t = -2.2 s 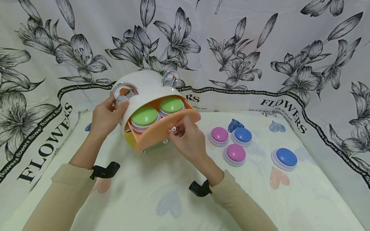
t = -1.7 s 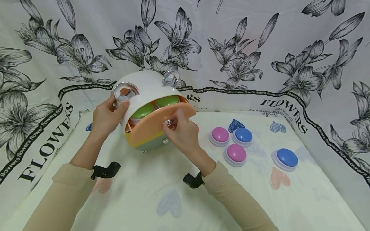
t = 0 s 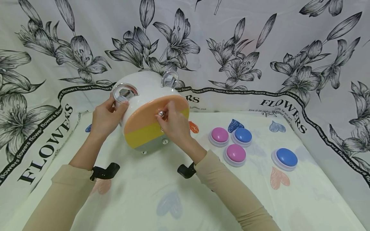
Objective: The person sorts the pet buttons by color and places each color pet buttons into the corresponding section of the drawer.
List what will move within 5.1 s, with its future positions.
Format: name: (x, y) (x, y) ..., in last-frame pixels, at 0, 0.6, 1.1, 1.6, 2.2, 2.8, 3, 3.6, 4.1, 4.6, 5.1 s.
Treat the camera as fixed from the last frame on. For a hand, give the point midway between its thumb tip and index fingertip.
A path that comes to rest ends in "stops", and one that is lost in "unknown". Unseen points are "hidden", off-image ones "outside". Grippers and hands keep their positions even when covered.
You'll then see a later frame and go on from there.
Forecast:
yellow drawer: (154, 131) (154, 131) (156, 131) (157, 131) (158, 131) (159, 132) (160, 132) (162, 135) (163, 137) (165, 139) (166, 140)
right hand: (156, 114) (159, 123) (159, 129) (158, 129) (159, 131) (161, 134) (163, 136) (167, 142) (169, 147) (172, 152) (173, 154)

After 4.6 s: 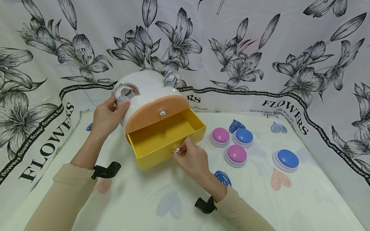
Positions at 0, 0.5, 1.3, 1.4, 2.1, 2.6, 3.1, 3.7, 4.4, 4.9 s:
right hand: (173, 152) (174, 154) (178, 159) (178, 159) (179, 162) (183, 163) (208, 151) (229, 146) (234, 151) (234, 153)

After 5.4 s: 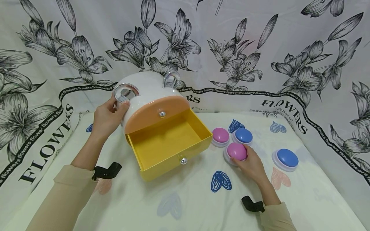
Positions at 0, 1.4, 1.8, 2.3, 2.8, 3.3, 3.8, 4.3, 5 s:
pink pet button: (236, 153) (229, 124) (220, 116) (200, 118) (182, 128) (169, 135) (157, 141) (150, 146) (149, 148)
right hand: (234, 151) (228, 122) (218, 115) (197, 117) (177, 127) (164, 135) (151, 141) (145, 146) (145, 147)

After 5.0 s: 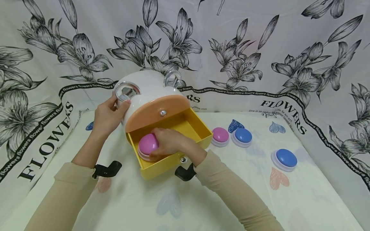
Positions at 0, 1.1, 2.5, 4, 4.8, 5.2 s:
right hand: (145, 146) (151, 142) (207, 112) (216, 131) (218, 135) (218, 135)

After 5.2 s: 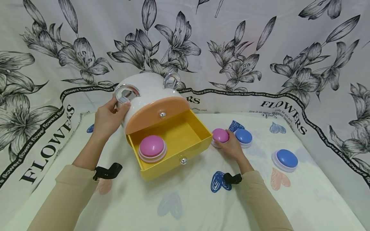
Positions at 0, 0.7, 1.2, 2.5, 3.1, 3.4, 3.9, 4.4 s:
pink pet button: (220, 137) (222, 128) (220, 118) (189, 123) (181, 129) (178, 133) stops
right hand: (218, 136) (220, 126) (218, 116) (186, 122) (176, 129) (174, 132) (172, 134) (175, 135)

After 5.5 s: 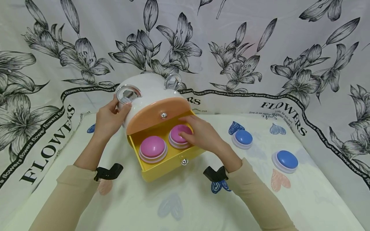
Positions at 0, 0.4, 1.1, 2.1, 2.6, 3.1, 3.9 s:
right hand: (175, 128) (178, 132) (188, 156) (178, 165) (178, 163) (179, 161) (174, 151)

